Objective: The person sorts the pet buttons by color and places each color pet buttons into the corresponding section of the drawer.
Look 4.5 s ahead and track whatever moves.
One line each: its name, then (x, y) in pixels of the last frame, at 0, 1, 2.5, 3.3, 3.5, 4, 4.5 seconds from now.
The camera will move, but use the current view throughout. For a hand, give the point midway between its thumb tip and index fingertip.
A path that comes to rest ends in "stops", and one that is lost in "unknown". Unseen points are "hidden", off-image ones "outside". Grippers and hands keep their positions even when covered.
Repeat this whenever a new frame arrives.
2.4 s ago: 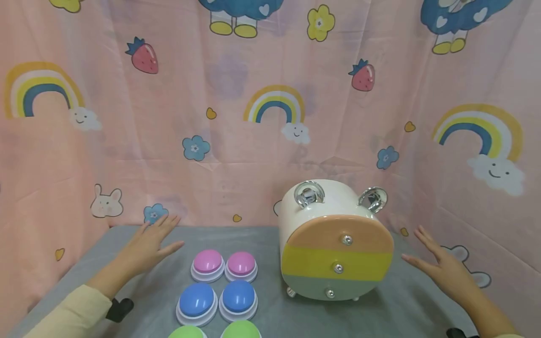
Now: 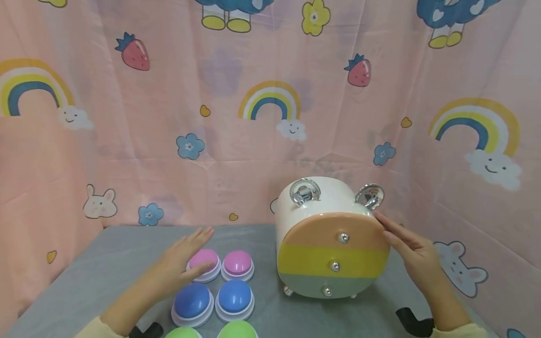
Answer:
left hand: (223, 245) (273, 268) (348, 251) (355, 234) stops

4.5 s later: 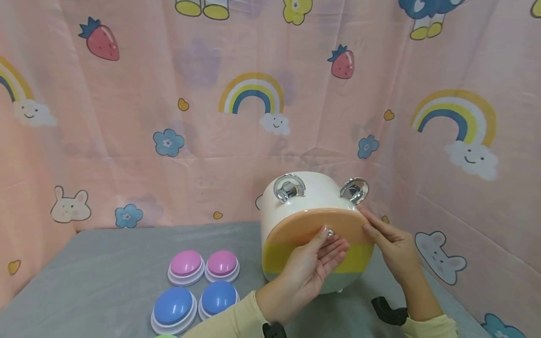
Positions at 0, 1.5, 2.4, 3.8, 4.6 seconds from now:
orange drawer with silver knob: (321, 225) (323, 230) (326, 235) (331, 247) (334, 252)
left hand: (340, 228) (341, 236) (344, 240) (352, 255) (356, 264)

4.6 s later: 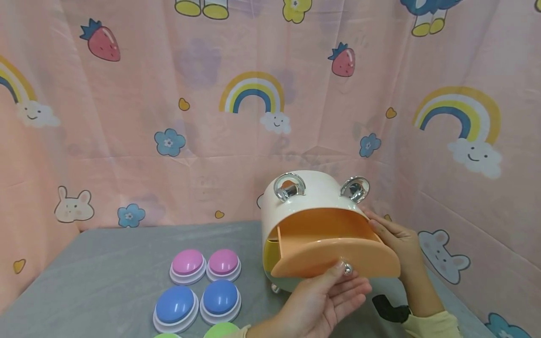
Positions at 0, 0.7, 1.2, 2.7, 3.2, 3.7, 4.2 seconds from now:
orange drawer with silver knob: (334, 252) (336, 261) (338, 265) stops
left hand: (357, 263) (365, 278) (369, 284) (372, 294) (371, 294) (381, 311) unknown

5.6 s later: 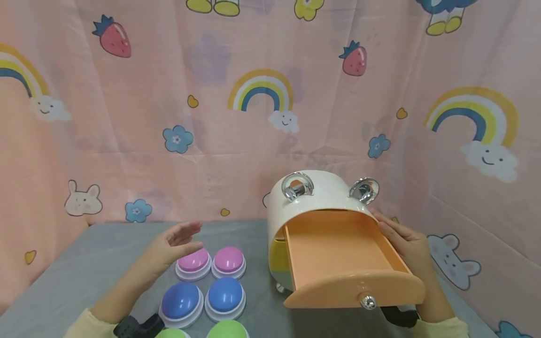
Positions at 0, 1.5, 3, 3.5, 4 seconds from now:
left hand: (210, 231) (197, 251) (201, 258) stops

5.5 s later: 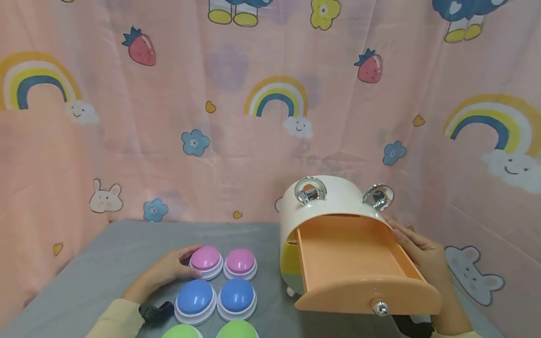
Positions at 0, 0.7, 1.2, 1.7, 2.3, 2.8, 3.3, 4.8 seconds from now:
pink pet button with white base: (206, 262) (204, 261) (204, 241) (236, 228) (273, 231) (308, 236) (336, 244) (373, 256)
left hand: (213, 259) (211, 258) (210, 236) (241, 225) (278, 225) (311, 229) (339, 238) (378, 253)

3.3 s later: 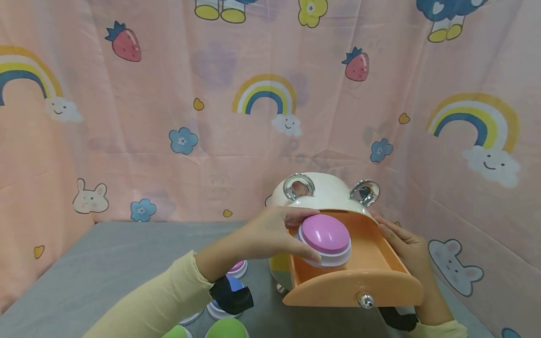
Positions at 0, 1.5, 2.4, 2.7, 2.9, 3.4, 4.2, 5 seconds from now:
pink pet button with white base: (325, 239) (360, 250) (369, 256) (372, 256) stops
left hand: (327, 234) (365, 248) (372, 254) (374, 256) (377, 257) (378, 259) (372, 245) (313, 227)

